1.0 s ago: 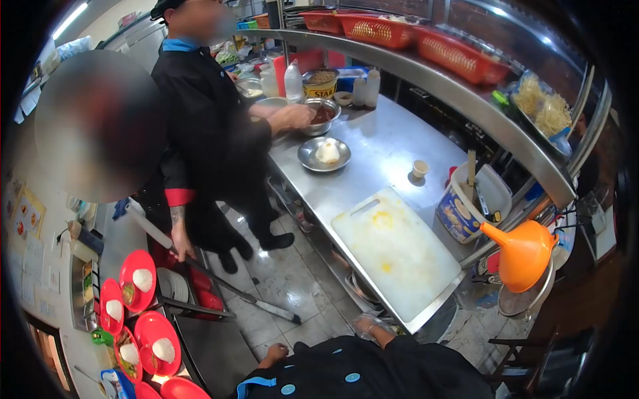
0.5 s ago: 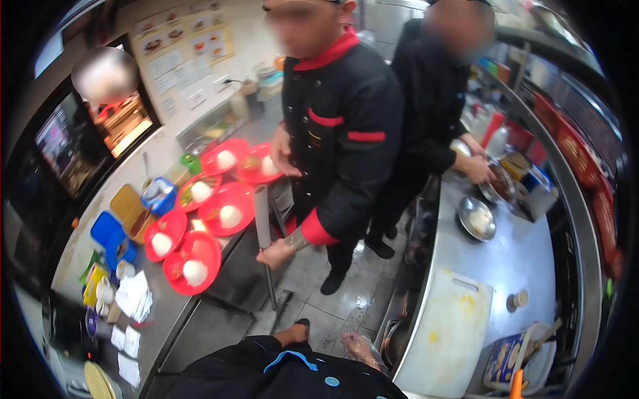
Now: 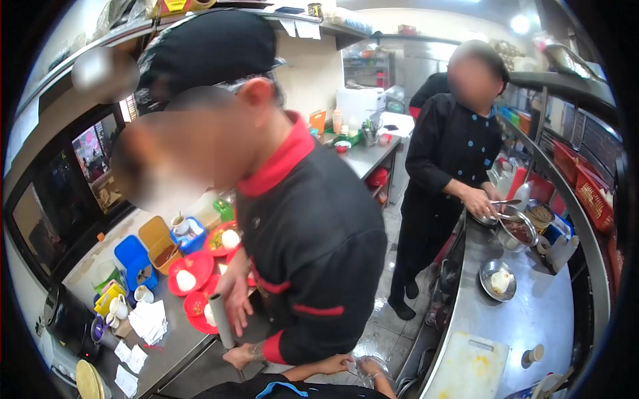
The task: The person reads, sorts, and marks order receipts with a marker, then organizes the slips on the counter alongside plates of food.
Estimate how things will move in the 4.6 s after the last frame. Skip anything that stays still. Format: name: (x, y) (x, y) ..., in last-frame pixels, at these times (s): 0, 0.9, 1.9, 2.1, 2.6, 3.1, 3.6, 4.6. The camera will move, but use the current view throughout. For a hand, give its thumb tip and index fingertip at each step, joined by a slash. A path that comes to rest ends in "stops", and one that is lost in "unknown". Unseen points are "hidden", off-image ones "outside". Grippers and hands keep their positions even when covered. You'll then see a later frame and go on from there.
left hand: (349, 371)/(352, 364) (282, 372)/(272, 360) (302, 306)/(299, 308) (339, 259)/(345, 249) (349, 137)/(327, 114) (256, 279)/(236, 279) (284, 277)/(271, 262) (286, 347)/(260, 363)
right hand: (357, 360)/(358, 363) (368, 368)/(368, 368) (380, 307)/(382, 310) (382, 294)/(384, 296) (389, 270)/(390, 271) (379, 293)/(380, 289) (323, 285)/(326, 287) (322, 283)/(322, 287)

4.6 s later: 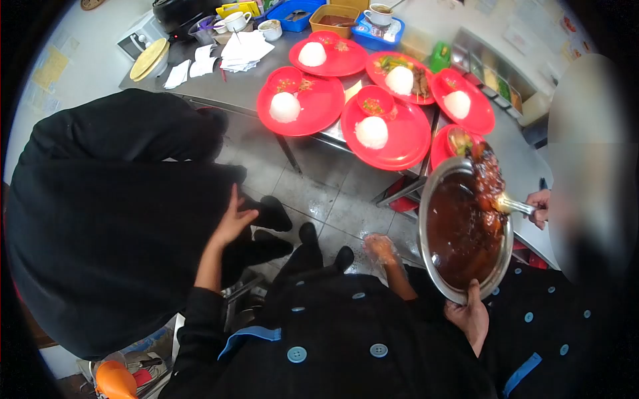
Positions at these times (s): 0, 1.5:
left hand: (257, 213)/(234, 186) (246, 245)/(248, 244)
right hand: (376, 233)/(371, 233) (405, 273)/(399, 269)

